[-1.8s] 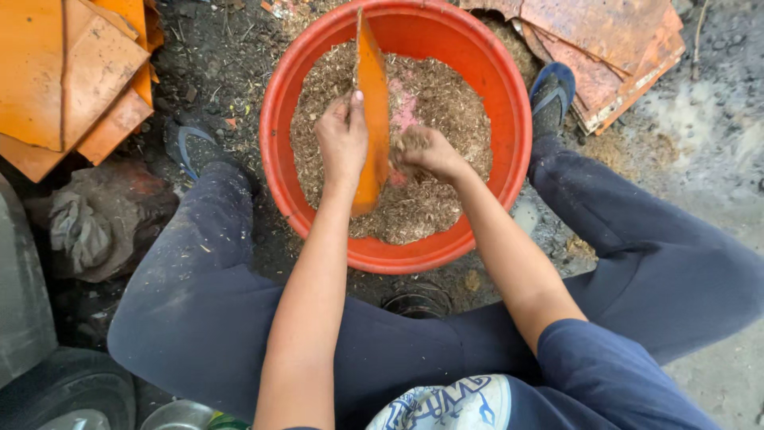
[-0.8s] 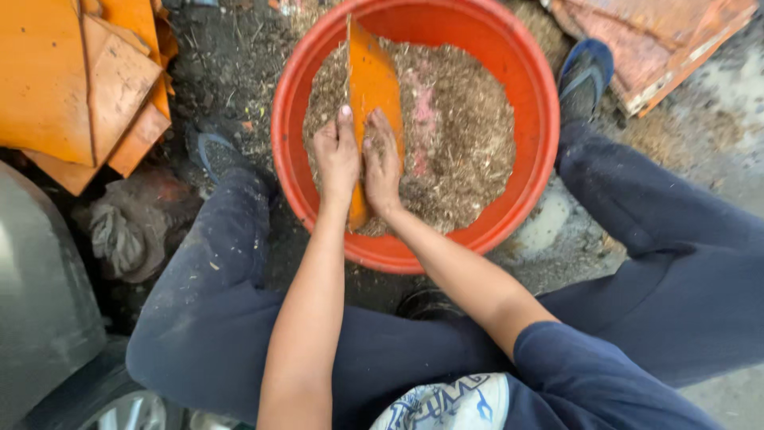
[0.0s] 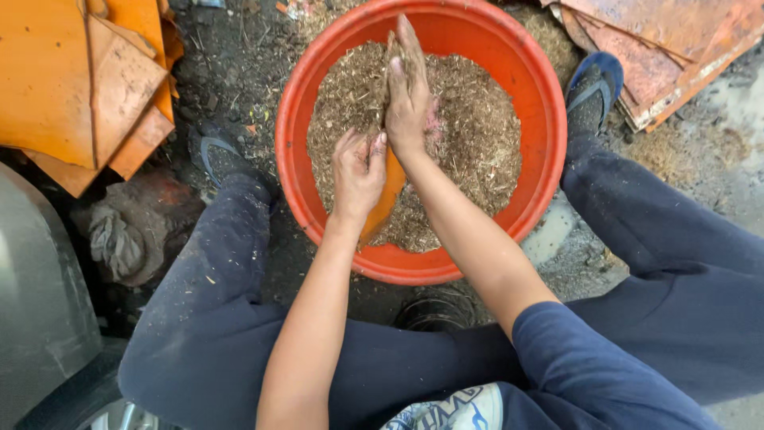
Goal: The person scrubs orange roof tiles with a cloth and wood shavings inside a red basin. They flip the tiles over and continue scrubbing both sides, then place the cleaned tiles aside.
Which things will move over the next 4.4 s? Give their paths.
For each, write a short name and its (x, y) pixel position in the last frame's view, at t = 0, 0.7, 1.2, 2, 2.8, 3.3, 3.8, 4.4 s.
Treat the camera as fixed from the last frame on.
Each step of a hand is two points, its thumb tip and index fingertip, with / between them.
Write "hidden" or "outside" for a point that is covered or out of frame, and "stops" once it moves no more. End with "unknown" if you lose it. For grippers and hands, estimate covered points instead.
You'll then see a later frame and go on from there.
orange tile with a broken edge: (389, 167) (386, 147) (385, 139) (390, 155) (385, 167) (388, 175) (392, 168) (381, 159)
clump of wood shavings: (392, 79) (394, 71) (416, 133) (405, 70) (388, 94) (389, 104) (394, 91) (395, 99)
left hand: (380, 142)/(383, 144) (370, 137)/(374, 138) (366, 129)/(370, 127) (381, 143)/(382, 141) (372, 148)/(375, 146) (376, 147)/(376, 140) stops
right hand: (397, 80)/(402, 55) (402, 41)/(398, 27) (412, 143)/(418, 117) (400, 77)/(403, 63) (398, 97)/(389, 69) (403, 96)/(393, 82) (403, 88)/(394, 71) (404, 92)/(399, 74)

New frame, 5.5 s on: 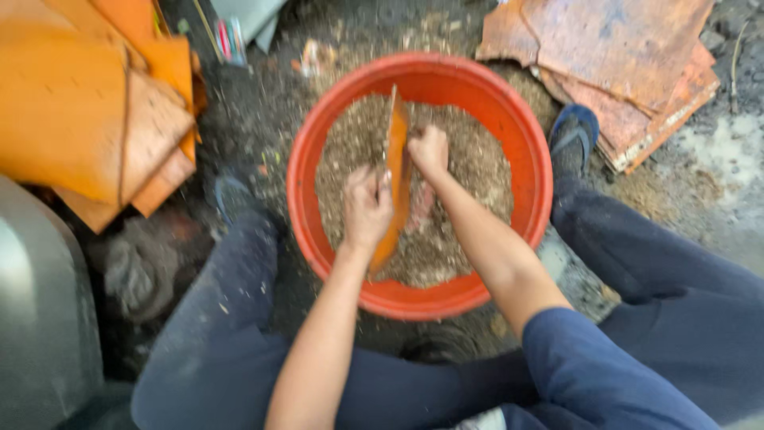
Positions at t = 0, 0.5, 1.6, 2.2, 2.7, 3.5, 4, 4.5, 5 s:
orange tile with a broken edge: (395, 182) (394, 183) (393, 181) (410, 190) (433, 195) (393, 201) (385, 197) (392, 212) (395, 214)
clump of wood shavings: (414, 139) (414, 133) (419, 193) hidden hidden (415, 230) (412, 146) (399, 153) (400, 153)
left hand: (383, 175)/(383, 175) (382, 178)/(383, 173) (381, 177)/(379, 183) (386, 156)/(397, 162) (399, 263)/(380, 212) (383, 198)/(370, 208) (365, 206)/(362, 204) (373, 212)/(372, 206) (379, 218)/(376, 210)
right hand: (410, 136)/(413, 123) (417, 138)/(417, 124) (411, 214)/(418, 187) (431, 164)/(428, 170) (483, 138)/(468, 157) (410, 249)/(406, 226) (406, 155)/(406, 135) (396, 144)/(393, 140) (396, 154)/(394, 151)

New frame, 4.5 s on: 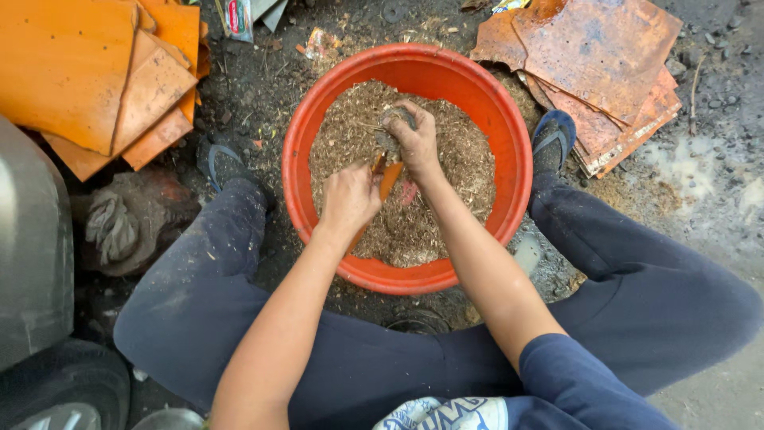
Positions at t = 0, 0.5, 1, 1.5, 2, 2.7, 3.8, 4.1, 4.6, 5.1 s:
orange tile with a broken edge: (387, 179) (390, 182) (394, 173) (387, 163) (405, 160) (394, 158) (382, 171) (384, 170) (406, 153) (418, 149)
clump of wood shavings: (395, 127) (396, 127) (423, 114) (448, 92) (449, 110) (434, 75) (391, 133) (394, 131) (477, 113) (477, 84)
left hand: (369, 178)/(368, 173) (374, 185)/(372, 178) (373, 183)/(371, 163) (368, 177)/(361, 172) (381, 179)/(376, 176) (370, 205)/(357, 186) (348, 196)/(353, 190) (352, 196)/(358, 188) (355, 195)/(356, 191) (372, 193)/(368, 187)
right hand: (393, 117)/(389, 115) (392, 126)/(390, 125) (424, 105)/(421, 101) (449, 85)/(450, 78) (451, 91)/(452, 87) (429, 67)/(430, 62) (390, 127)/(388, 125) (401, 129)/(397, 123) (477, 102)/(477, 100) (475, 77)/(484, 72)

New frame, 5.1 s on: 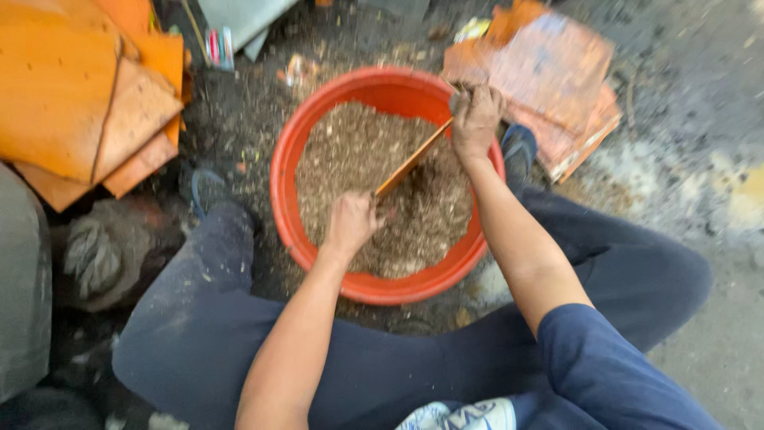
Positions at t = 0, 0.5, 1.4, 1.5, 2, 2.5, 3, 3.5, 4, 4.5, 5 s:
orange tile with a broken edge: (413, 161) (364, 165) (389, 174) (379, 164) (332, 117) (351, 128) (327, 83) (344, 127) (355, 97) (354, 140) (350, 101)
grey cloth rag: (92, 254) (92, 254) (92, 254) (92, 254) (92, 254) (92, 254) (92, 254) (92, 254) (92, 254) (92, 254) (59, 238)
clump of wood shavings: (463, 102) hidden hidden hidden (384, 236) (446, 86) (402, 176) hidden hidden hidden hidden
left hand: (371, 204)/(366, 199) (338, 145)/(327, 159) (363, 154)/(354, 142) (350, 139)/(343, 132) (260, 102)/(260, 103) (289, 108)/(284, 111) (274, 93)/(273, 97) (342, 201)/(353, 185) (343, 223)/(343, 185) (307, 195)/(296, 153) (65, 236)/(17, 228)
right hand: (462, 95)/(468, 91) (396, 244)/(397, 181) (443, 178)/(438, 164) (446, 155)/(448, 124) (374, 261)/(372, 240) (443, 101)/(443, 78) (400, 176)/(392, 168) (408, 173)/(388, 183) (397, 174)/(391, 160) (390, 202)/(387, 196) (378, 179)/(378, 163)

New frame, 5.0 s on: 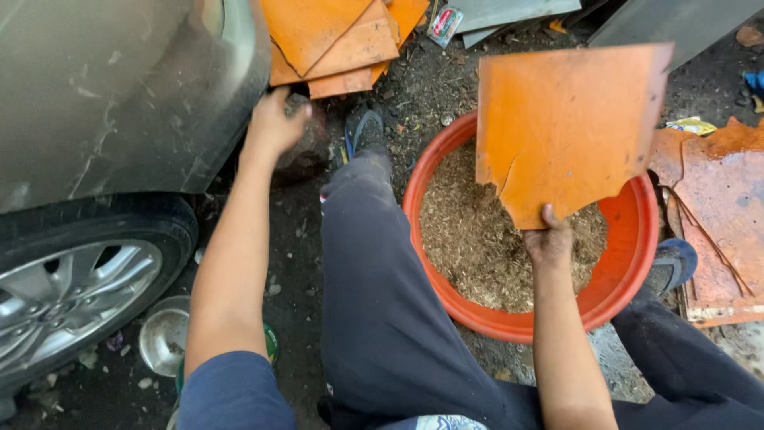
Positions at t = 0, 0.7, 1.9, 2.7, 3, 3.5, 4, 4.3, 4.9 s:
orange tile with a broken edge: (567, 129) (548, 160) (549, 149) (533, 139) (531, 153) (533, 161) (523, 148) stops
grey cloth rag: (296, 110) (478, 66) (528, 177) (494, 128) (492, 162) (519, 102) (545, 124) (541, 91) (542, 147)
left hand: (311, 111)/(288, 89) (466, 101)/(471, 60) (529, 194)/(526, 183) (490, 138)/(482, 130) (497, 176)/(495, 170) (534, 105)/(527, 87) (546, 139)/(544, 122) (549, 100)/(546, 84) (543, 145)/(546, 128)
right hand: (546, 208)/(550, 194) (554, 217)/(543, 201) (586, 213)/(552, 190) (534, 204)/(525, 202) (532, 215)/(524, 209) (520, 225)/(510, 221) (509, 228)/(501, 223) stops

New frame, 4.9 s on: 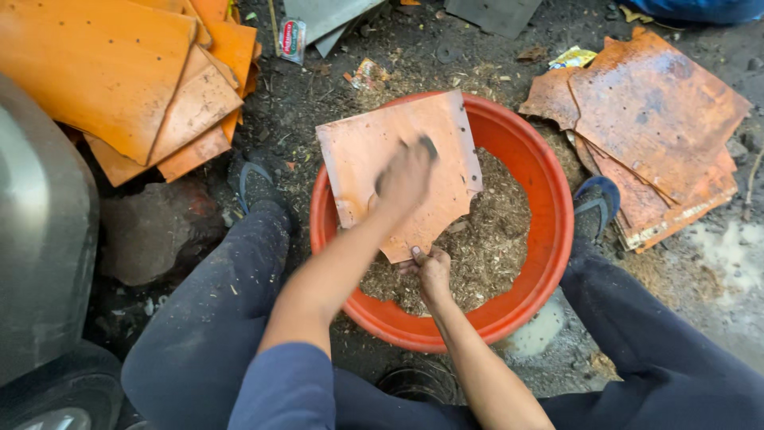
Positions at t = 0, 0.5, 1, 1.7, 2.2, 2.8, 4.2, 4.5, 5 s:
orange tile with a broken edge: (400, 170) (394, 165) (398, 173) (402, 166) (407, 157) (406, 155) (430, 104) (388, 185) (396, 161)
grey cloth rag: (420, 152) (380, 114) (399, 117) (427, 122) (430, 232) (438, 220) (302, 115) (242, 166) (342, 159)
left hand: (414, 156)/(411, 137) (391, 127)/(379, 123) (341, 127)/(325, 118) (437, 137)/(426, 126) (423, 251)/(422, 236) (433, 237)/(430, 220) (310, 121)/(306, 117) (234, 142)/(236, 140) (341, 153)/(330, 152)
right hand: (416, 246)/(407, 247) (419, 248)/(410, 245) (425, 242)/(418, 238) (434, 242)/(426, 239) (438, 234)/(430, 235) (435, 240)/(424, 233) (487, 191)/(490, 189) (474, 222)/(461, 207) (463, 212)/(472, 201)

